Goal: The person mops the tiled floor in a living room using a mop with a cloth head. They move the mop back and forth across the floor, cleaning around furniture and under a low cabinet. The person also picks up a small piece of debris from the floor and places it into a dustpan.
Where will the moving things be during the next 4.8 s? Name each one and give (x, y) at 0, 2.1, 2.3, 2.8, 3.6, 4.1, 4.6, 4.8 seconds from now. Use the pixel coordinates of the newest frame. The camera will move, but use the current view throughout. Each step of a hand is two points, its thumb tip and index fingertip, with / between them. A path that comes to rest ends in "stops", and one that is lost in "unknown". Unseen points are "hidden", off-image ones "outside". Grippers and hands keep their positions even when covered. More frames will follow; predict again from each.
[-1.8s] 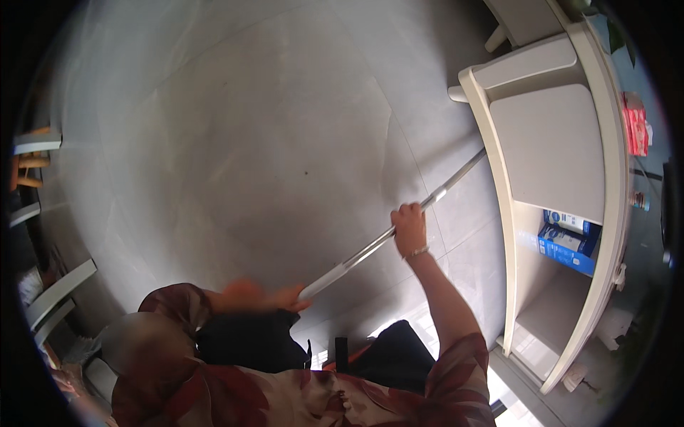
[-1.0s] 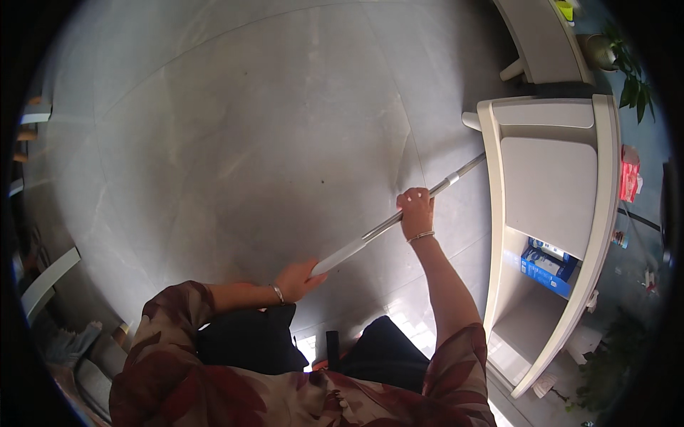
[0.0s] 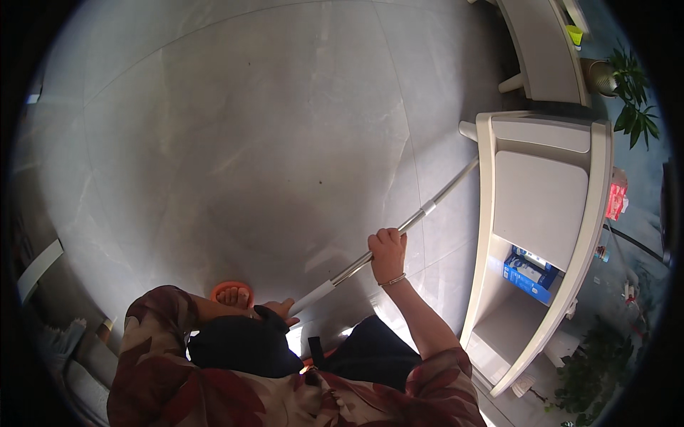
long-handled mop with gray cloth head: (427, 208) (330, 227) (419, 249) (393, 273) (434, 289) (445, 306) (456, 287) (458, 308)
left hand: (299, 316)/(292, 304) (164, 282)/(161, 270) (233, 282)/(232, 267) (202, 249)/(198, 237) (345, 310)/(356, 294) (361, 280)/(367, 264) (351, 287)/(353, 271) (380, 280)/(383, 269)
right hand: (376, 243)/(376, 241) (298, 249)/(301, 249) (377, 251)/(380, 251) (353, 268)/(356, 268) (436, 284)/(435, 283) (434, 295)/(435, 296) (444, 285)/(444, 284) (447, 296)/(447, 295)

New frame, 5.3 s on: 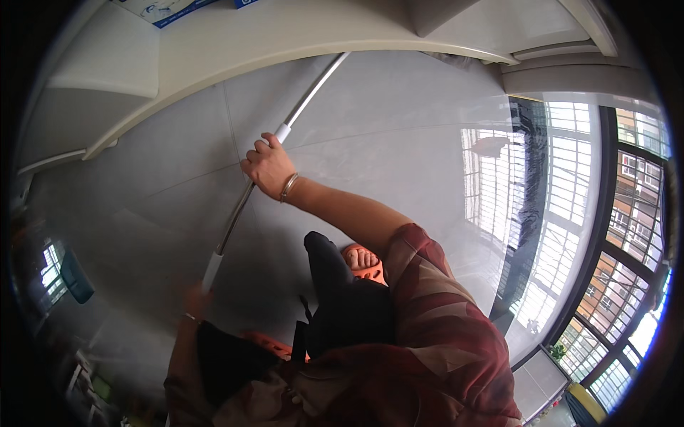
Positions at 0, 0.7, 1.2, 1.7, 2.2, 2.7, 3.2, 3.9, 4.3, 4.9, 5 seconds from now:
long-handled mop with gray cloth head: (282, 132) (291, 126) (192, 279) (293, 175) (178, 246) (182, 153) (189, 264) (250, 423) outside outside outside
left hand: (213, 291)/(209, 284) (218, 289)/(214, 280) (176, 393)/(171, 390) (185, 308)/(183, 296) (171, 383)/(165, 376) (235, 309)/(237, 298) (235, 408)/(231, 407) outside unknown
right hand: (257, 167)/(257, 166) (258, 166)/(259, 164) (181, 318)/(181, 317) (270, 205)/(275, 198) (167, 300)/(166, 299) (199, 183)/(198, 177) (194, 306)/(198, 304) outside outside outside outside

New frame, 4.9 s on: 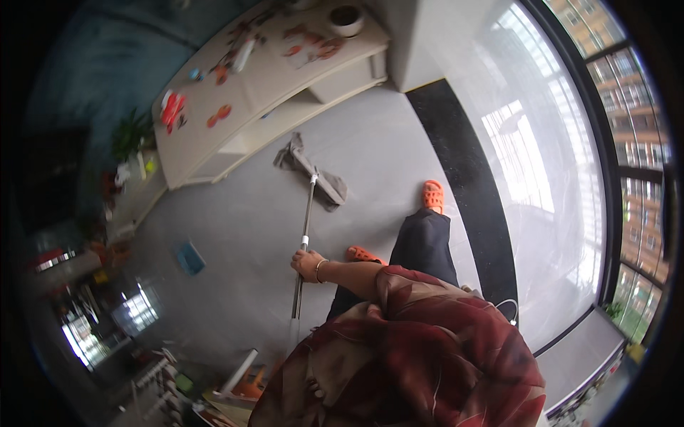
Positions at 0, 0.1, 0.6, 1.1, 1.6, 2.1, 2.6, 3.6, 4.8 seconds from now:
long-handled mop with gray cloth head: (306, 239) (325, 228) (391, 185) (420, 193) (426, 153) (401, 170) (380, 205) (226, 282) (207, 287)
left hand: (303, 360)/(302, 358) (326, 360)/(323, 357) (374, 343)/(359, 338) (415, 359)/(394, 349) (449, 289)/(437, 284) (431, 299)/(431, 283) (394, 343)/(399, 331) (227, 360)/(234, 351) (178, 348)/(174, 349)
right hand: (305, 275)/(299, 267) (321, 265)/(315, 257) (375, 229)/(370, 221) (402, 238)/(402, 231) (417, 177)/(415, 173) (405, 208)/(401, 204) (389, 212)/(386, 205) (258, 274)/(257, 272) (240, 288)/(239, 285)

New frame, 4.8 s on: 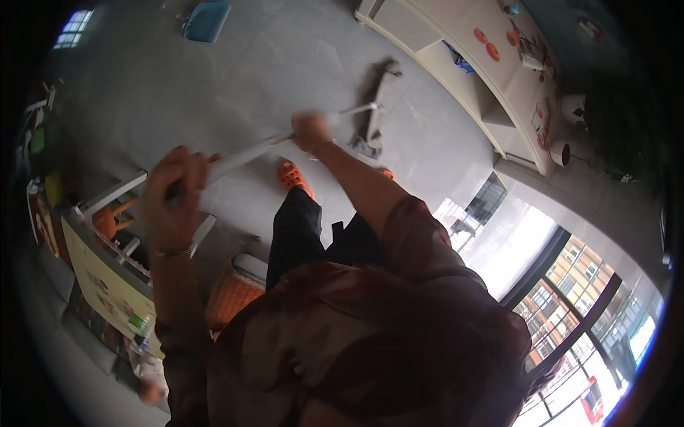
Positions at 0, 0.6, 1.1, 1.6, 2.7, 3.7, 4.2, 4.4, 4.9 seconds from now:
long-handled mop with gray cloth head: (333, 117) (337, 150) (440, 276) (399, 240) (174, 59) (174, 43) (128, 30) (161, 49) (291, 59)
left hand: (203, 178)/(194, 176) (194, 397)/(197, 382) (424, 350)/(411, 351) (379, 274)/(364, 285) unknown
right hand: (296, 136)/(298, 131) (281, 161)/(283, 156) (405, 249)/(412, 249) (372, 218)/(378, 217) (225, 98)/(228, 89) (173, 83)/(176, 77) (156, 79)/(157, 70) (206, 78)/(208, 71) (291, 61)/(287, 69)

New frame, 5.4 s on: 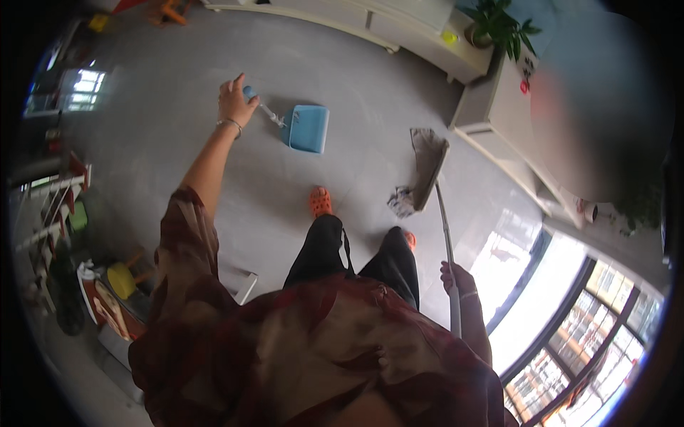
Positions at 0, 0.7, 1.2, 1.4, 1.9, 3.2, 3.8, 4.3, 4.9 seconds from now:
long-handled mop with gray cloth head: (446, 230) (443, 248) (447, 297) (444, 289) (401, 228) (441, 311) (413, 282) (370, 226) (453, 337)
blue long-handled dustpan: (306, 128) (293, 129) (233, 183) (229, 200) (231, 208) stops
left hand: (253, 97)/(240, 78) (212, 167)/(203, 171) (182, 232)/(183, 245) (181, 239)/(182, 249) (172, 251)/(175, 260) (232, 236)/(228, 220) (234, 266)/(232, 269) (218, 245)/(218, 249) (256, 220)/(254, 219)
right hand: (450, 262)/(444, 264) (435, 295)/(435, 297) (447, 339)/(447, 340) (444, 330)/(447, 330) (424, 277)/(426, 277) (433, 375)/(439, 375) (418, 320)/(420, 319) (386, 269)/(391, 270) (442, 375)/(443, 376)

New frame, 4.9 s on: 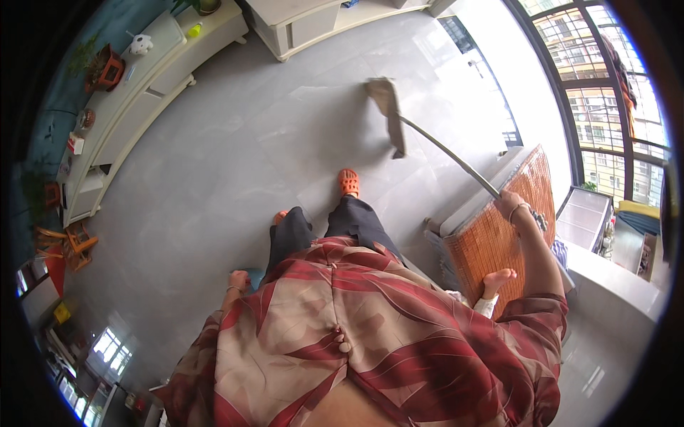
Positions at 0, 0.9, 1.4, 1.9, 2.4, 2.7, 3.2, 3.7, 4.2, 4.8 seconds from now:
long-handled mop with gray cloth head: (462, 163) (440, 129) (328, 127) (288, 113) (256, 123) (219, 146) (211, 129) (200, 116) (191, 95) (236, 93)
left hand: (248, 273)/(248, 273) (292, 297)/(291, 301) (312, 302)/(312, 306) (315, 300)/(313, 299) (232, 235)/(239, 233) (223, 233)/(224, 231) (189, 254)/(186, 250) (138, 235)/(135, 218) (137, 189)/(137, 183) (226, 178)/(223, 178)
right hand: (496, 200)/(500, 199) (466, 157)/(471, 162) (383, 137)/(378, 135) (348, 110)/(358, 108) (261, 137)/(265, 139) (249, 185)/(253, 183) (225, 164)/(227, 161) (199, 148)/(202, 146) (185, 115)/(187, 114) (234, 114)/(236, 114)

